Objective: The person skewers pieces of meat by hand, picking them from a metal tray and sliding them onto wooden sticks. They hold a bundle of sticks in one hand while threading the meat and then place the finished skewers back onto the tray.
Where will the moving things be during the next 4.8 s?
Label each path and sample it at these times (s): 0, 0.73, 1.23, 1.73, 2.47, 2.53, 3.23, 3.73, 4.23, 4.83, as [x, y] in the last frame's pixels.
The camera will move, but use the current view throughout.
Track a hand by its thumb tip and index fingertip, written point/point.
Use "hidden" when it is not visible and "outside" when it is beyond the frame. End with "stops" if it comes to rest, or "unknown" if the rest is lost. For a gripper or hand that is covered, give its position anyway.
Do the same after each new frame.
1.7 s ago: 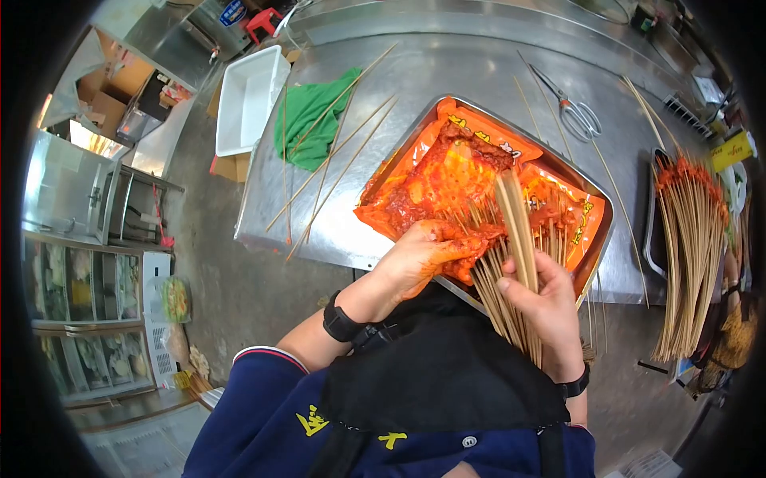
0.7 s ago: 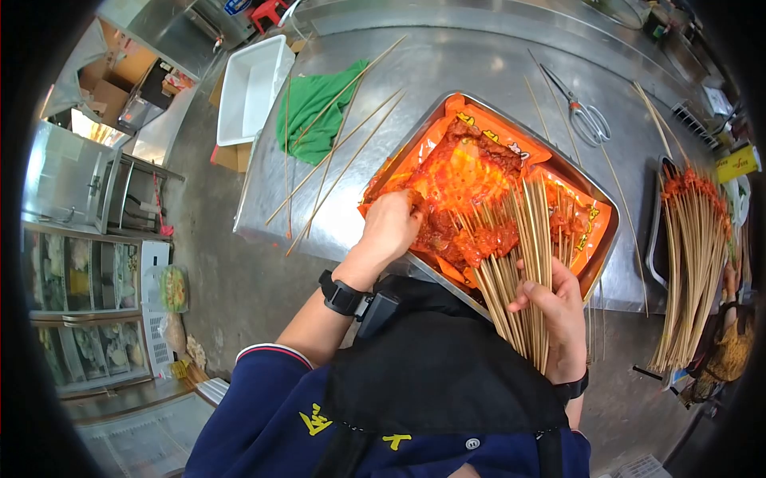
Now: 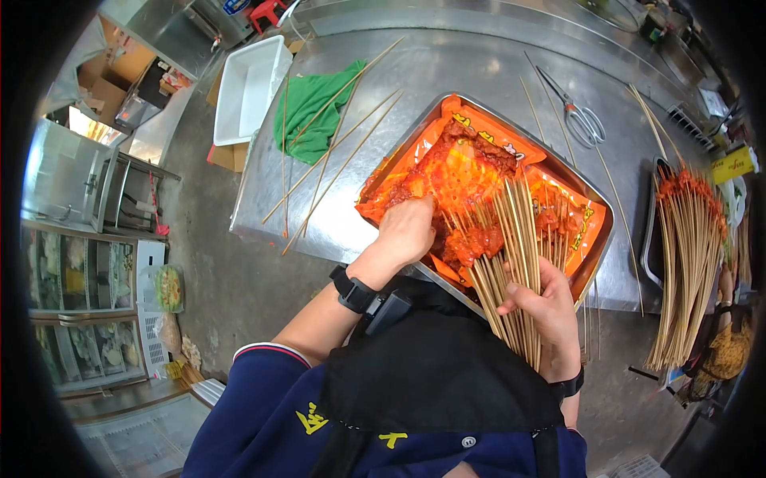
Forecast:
bundle of wooden sticks: [524, 257] [522, 256] [504, 262] [501, 265] [511, 260] [516, 258] [520, 269] [527, 262] stops
marinated meat piece: hidden hidden [421, 205] [430, 209] [474, 248] [473, 247] hidden hidden hidden hidden
left hand: [426, 229]/[422, 212] [423, 225]/[417, 215] [419, 199]/[431, 186] [425, 203]/[436, 186] [472, 246]/[477, 241] [471, 245]/[476, 243] [436, 153]/[461, 141] [489, 157]/[516, 151] [434, 181]/[463, 176] [483, 187]/[497, 188]
right hand: [513, 285]/[508, 267] [509, 288]/[505, 267] [484, 299]/[484, 279] [483, 299]/[482, 281] [492, 296]/[493, 276] [495, 294]/[497, 276] [514, 296]/[503, 284] [523, 289]/[510, 280] stops

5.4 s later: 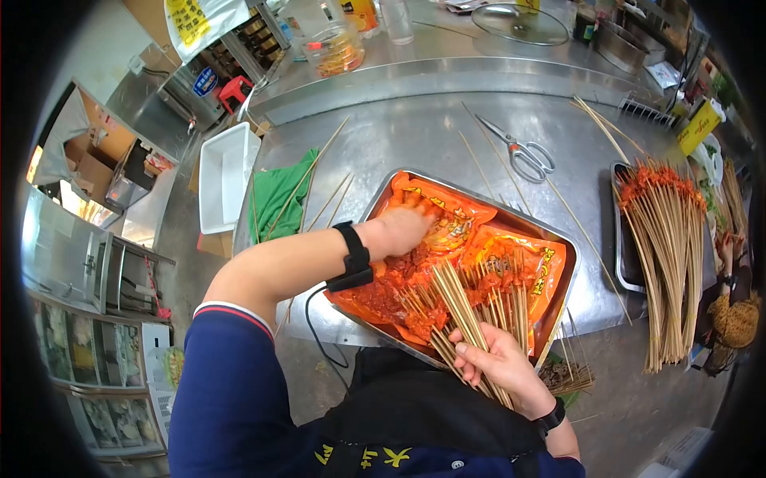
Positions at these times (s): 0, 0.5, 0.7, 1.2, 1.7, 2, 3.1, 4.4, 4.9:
bundle of wooden sticks: [464, 320] [465, 323] [465, 323] [472, 323] [493, 340] [483, 350] [443, 334] [444, 328] [461, 319]
marinated meat piece: hidden hidden hidden hidden hidden hidden [362, 294] [411, 323] [423, 300]
left hand: [417, 231]/[433, 213] [385, 259]/[401, 245] [377, 270]/[393, 258] [397, 275]/[426, 272] [356, 293]/[373, 275] [342, 303]/[344, 290] [360, 295]/[373, 281] [403, 319]/[412, 317] [417, 299]/[420, 292]
right hand: [461, 348]/[454, 341] [460, 347]/[453, 340] [460, 347]/[453, 340] [467, 346]/[460, 337] [485, 356]/[476, 345] [485, 379]/[469, 365] [439, 368]/[434, 350] [438, 358]/[435, 344] [461, 340]/[442, 327]

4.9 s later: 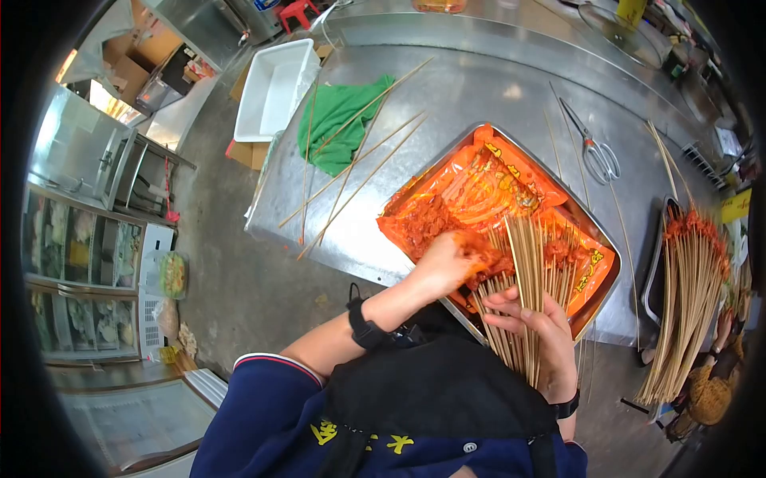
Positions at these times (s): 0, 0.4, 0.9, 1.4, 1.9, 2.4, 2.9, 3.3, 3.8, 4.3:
bundle of wooden sticks: [530, 287] [520, 286] [517, 285] [525, 295] [523, 296] [507, 292] [512, 291] [512, 289] [521, 284] [527, 285]
marinated meat piece: hidden hidden hidden [455, 243] [449, 232] [446, 232] [457, 239] [477, 270] hidden hidden
left hand: [483, 254]/[487, 248] [420, 233]/[432, 221] [429, 243]/[432, 232] [458, 231]/[462, 223] [456, 220]/[461, 208] [436, 222]/[449, 211] [450, 235]/[462, 230] [468, 270]/[474, 270] [461, 249]/[468, 247] [441, 228]/[438, 221]
right hand: [524, 308]/[508, 290] [514, 307]/[504, 289] [503, 307]/[500, 285] [513, 314]/[510, 301] [505, 326]/[507, 306] [488, 321]/[492, 308] [492, 319]/[494, 307] [493, 315]/[494, 303] [509, 307]/[503, 291] [514, 301]/[510, 292]

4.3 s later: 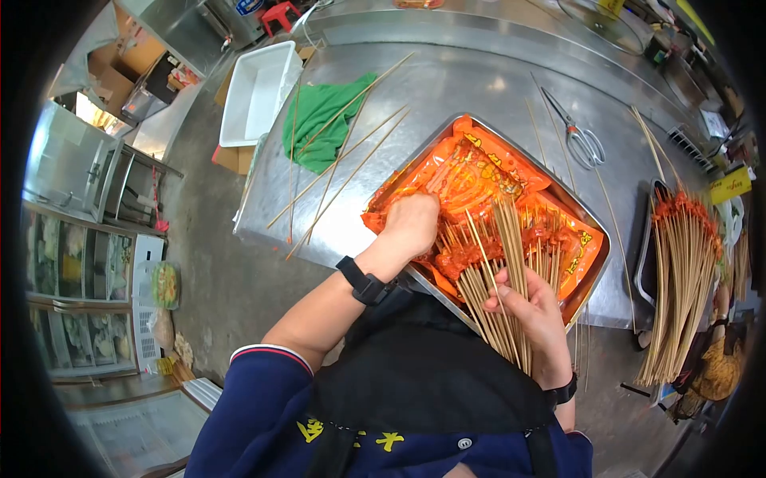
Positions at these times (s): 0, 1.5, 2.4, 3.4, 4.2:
bundle of wooden sticks: [516, 270] [497, 283] [535, 270] [501, 277] [496, 279]
marinated meat piece: hidden hidden hidden [413, 210] [429, 224]
left hand: [427, 219]/[424, 212] [433, 241]/[438, 232] [429, 217]/[431, 209] [411, 212]/[418, 201] [424, 216]/[434, 199]
right hand: [504, 287]/[499, 278] [485, 298]/[477, 288] [527, 284]/[511, 270] [485, 307]/[485, 287] [479, 308]/[480, 298]

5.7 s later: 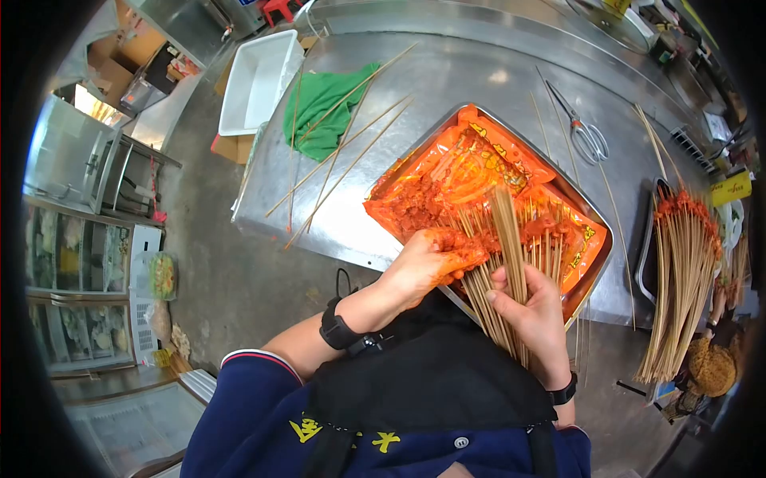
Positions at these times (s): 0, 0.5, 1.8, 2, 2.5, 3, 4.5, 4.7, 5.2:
bundle of wooden sticks: [513, 263] [538, 259] [504, 267] [504, 268] [501, 266] [500, 265] [520, 258] [519, 260] [503, 264]
marinated meat piece: hidden hidden [422, 204] [425, 204] [429, 204] [439, 209] hidden hidden hidden
left hand: [477, 254]/[479, 251] [462, 220]/[468, 214] [412, 198]/[425, 189] [418, 192]/[431, 185] [419, 197]/[428, 182] [430, 212]/[437, 193] [404, 222]/[404, 211] [408, 238]/[402, 232] [423, 206]/[432, 191]
right hand: [495, 292]/[497, 281] [532, 278]/[515, 261] [486, 292]/[485, 276] [486, 291]/[485, 276] [484, 293]/[484, 278] [484, 295]/[482, 280] [514, 272]/[498, 263] [511, 275]/[495, 265] [484, 292]/[483, 274]

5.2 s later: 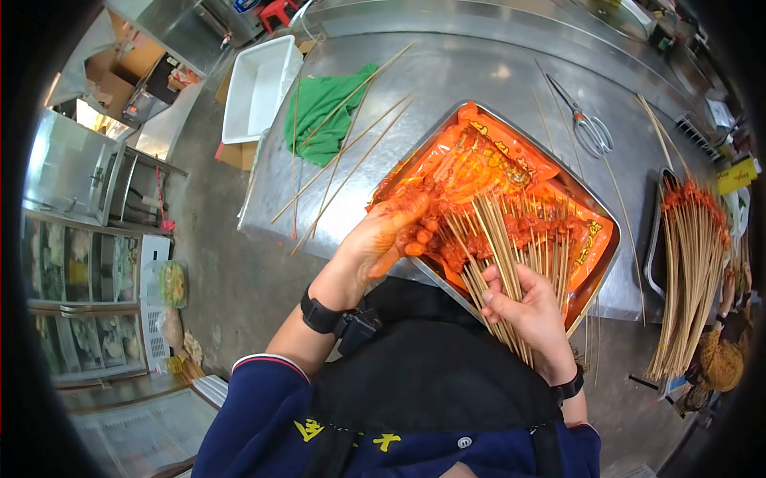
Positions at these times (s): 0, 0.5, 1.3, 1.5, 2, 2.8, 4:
bundle of wooden sticks: [506, 265] [505, 269] [509, 261] [512, 262] [523, 264] [503, 271] [504, 273]
marinated meat piece: [426, 206] [433, 211] [472, 249] [471, 246] hidden hidden hidden
left hand: [424, 210]/[433, 193] [427, 209]/[437, 191] [468, 247]/[471, 253] [464, 245]/[465, 242] [427, 219]/[422, 210] [420, 213]/[432, 199] [431, 212]/[438, 202]
right hand: [488, 294]/[486, 275] [487, 297]/[484, 279] [498, 288]/[496, 269] [506, 284]/[495, 271] [516, 277]/[502, 267] [483, 302]/[483, 284] [487, 302]/[487, 286]

